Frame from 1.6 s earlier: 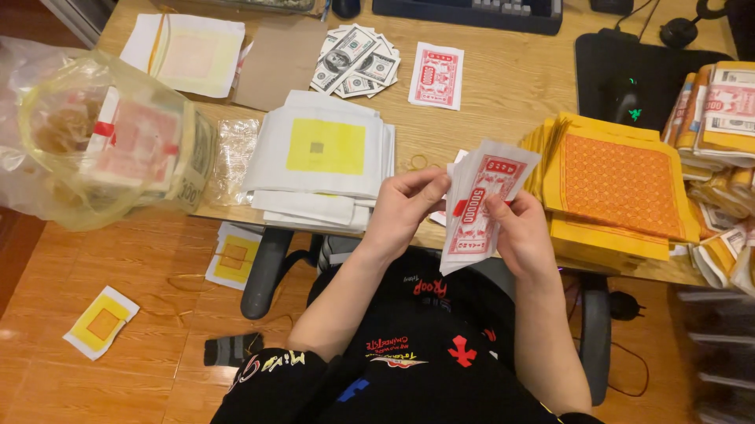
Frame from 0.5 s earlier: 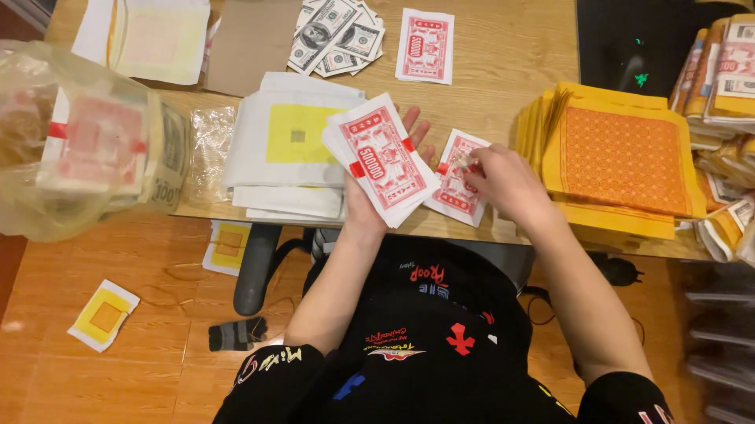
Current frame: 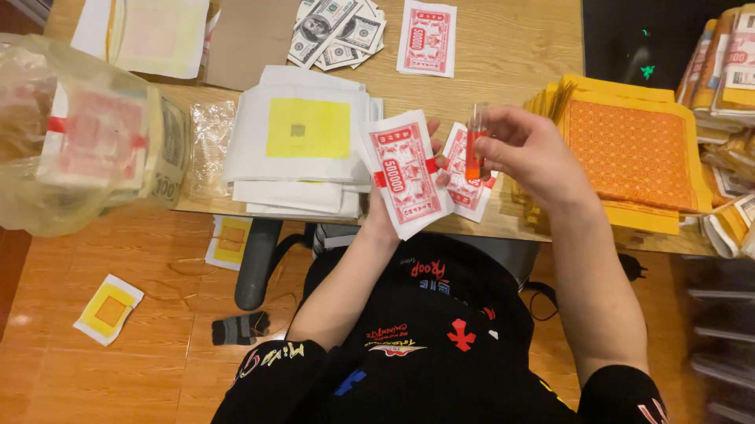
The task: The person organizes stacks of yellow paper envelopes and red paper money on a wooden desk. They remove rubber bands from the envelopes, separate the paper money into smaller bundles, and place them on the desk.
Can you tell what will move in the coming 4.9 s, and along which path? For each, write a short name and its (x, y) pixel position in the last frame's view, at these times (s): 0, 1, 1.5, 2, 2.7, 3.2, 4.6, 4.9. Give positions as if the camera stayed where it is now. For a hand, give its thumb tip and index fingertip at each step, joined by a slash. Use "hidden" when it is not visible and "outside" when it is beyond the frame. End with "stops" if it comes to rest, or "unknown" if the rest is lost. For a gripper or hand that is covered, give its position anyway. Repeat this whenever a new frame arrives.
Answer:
stack of red paper money with red band: (407, 173) (432, 188) (433, 192) (422, 185) (413, 178) (413, 179) (417, 181) (427, 187)
small red and clear lighter: (475, 144) (413, 189) (426, 209) (421, 199) (412, 205) (409, 186) (418, 178) (422, 192)
left hand: (386, 137)/(434, 125) (386, 142)/(448, 126) (393, 139)/(457, 134) (394, 131)/(462, 137) (378, 149)/(421, 126) (370, 155)/(417, 136) (386, 150)/(439, 146) (388, 148)/(448, 154)
right hand: (473, 146)/(474, 121) (431, 186)/(425, 189) (438, 204)/(437, 203) (432, 209)/(429, 195) (423, 209)/(426, 202) (409, 203)/(419, 186) (424, 199)/(427, 184) (433, 209)/(439, 211)

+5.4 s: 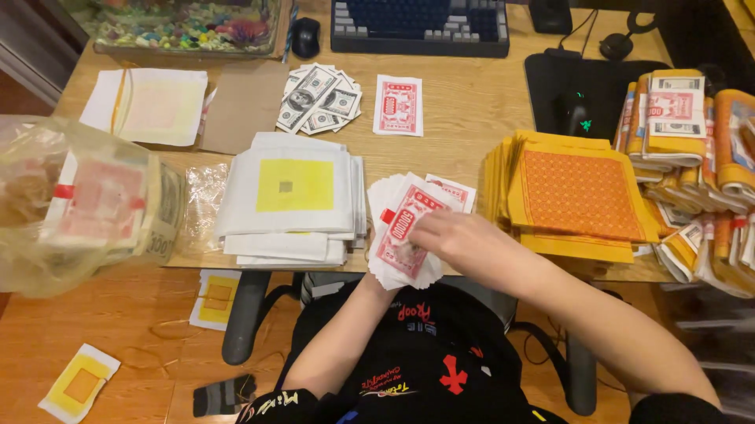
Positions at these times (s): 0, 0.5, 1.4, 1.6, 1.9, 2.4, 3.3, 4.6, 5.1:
stack of red paper money with red band: (407, 230) (396, 220) (407, 229) (404, 221) (407, 227) (400, 214) (415, 180) (451, 215) (453, 217)
small red and clear lighter: (408, 251) (396, 219) (404, 212) (405, 211) (403, 215) (399, 223) (411, 199) hidden hidden
left hand: (373, 207)/(417, 187) (349, 189)/(406, 168) (369, 187)/(424, 171) (367, 190)/(421, 174) (384, 168)/(436, 156) (351, 183)/(423, 179) (411, 208)/(408, 191) (405, 200)/(406, 184) (401, 197)/(408, 191)
right hand: (423, 245)/(418, 245) (401, 234)/(405, 220) (403, 233)/(411, 232) (407, 226)/(421, 213) (422, 232)/(424, 228) (396, 237)/(407, 225) (414, 204)/(415, 191) (454, 211)/(457, 194) (457, 212)/(458, 193)

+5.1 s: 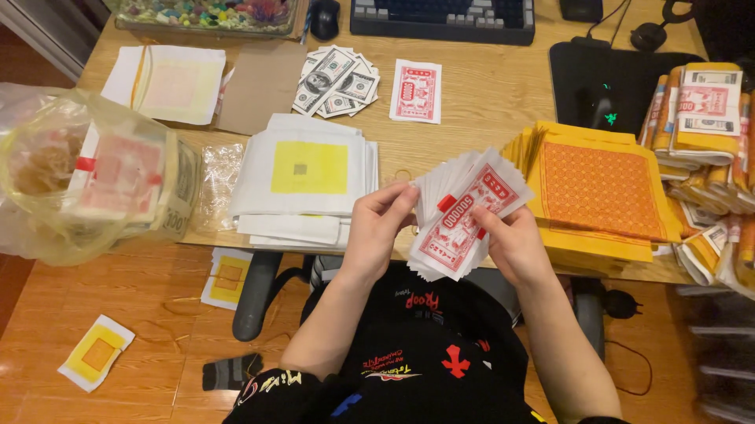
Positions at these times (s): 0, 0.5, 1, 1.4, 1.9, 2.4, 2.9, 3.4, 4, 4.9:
stack of red paper money with red band: (467, 213) (472, 224) (489, 242) (485, 240) (492, 245) (494, 243) (489, 244) (495, 244) (491, 246) (495, 232)
left hand: (416, 191)/(423, 185) (423, 197)/(410, 170) (462, 230)/(466, 208) (452, 217)/(455, 208) (454, 221)/(444, 199) (453, 215)/(457, 204) (462, 227)/(454, 212) (470, 232)/(463, 223) (457, 220)/(466, 212) (458, 223)/(475, 207)
right hand: (471, 209)/(473, 189) (477, 219)/(478, 197) (494, 231)/(487, 218) (490, 235)/(490, 215) (501, 238)/(499, 216) (502, 236)/(494, 218) (499, 237)/(492, 214) (502, 235)/(493, 212) (499, 235)/(492, 214) (499, 236)/(510, 210)

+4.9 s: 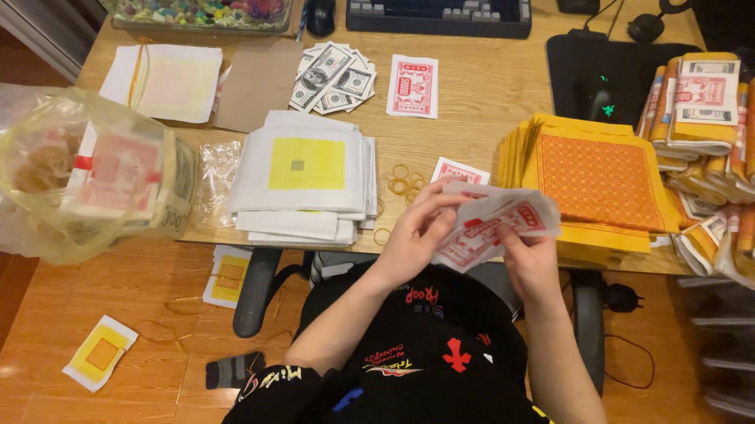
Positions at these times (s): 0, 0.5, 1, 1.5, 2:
stack of red paper money with red band: (493, 224) (489, 236) (482, 239) (305, 142) (300, 139)
thin bundle of red paper money: hidden (489, 216) (479, 202) (425, 74) (414, 89)
left hand: (455, 214)/(472, 198) (466, 242)/(478, 231) (451, 234)/(457, 220) (297, 153)/(290, 149) (291, 147)/(285, 141)
right hand: (498, 228)/(508, 202) (596, 241)/(539, 167) (481, 215)/(473, 202) (447, 73)/(446, 73) (441, 63)/(463, 53)

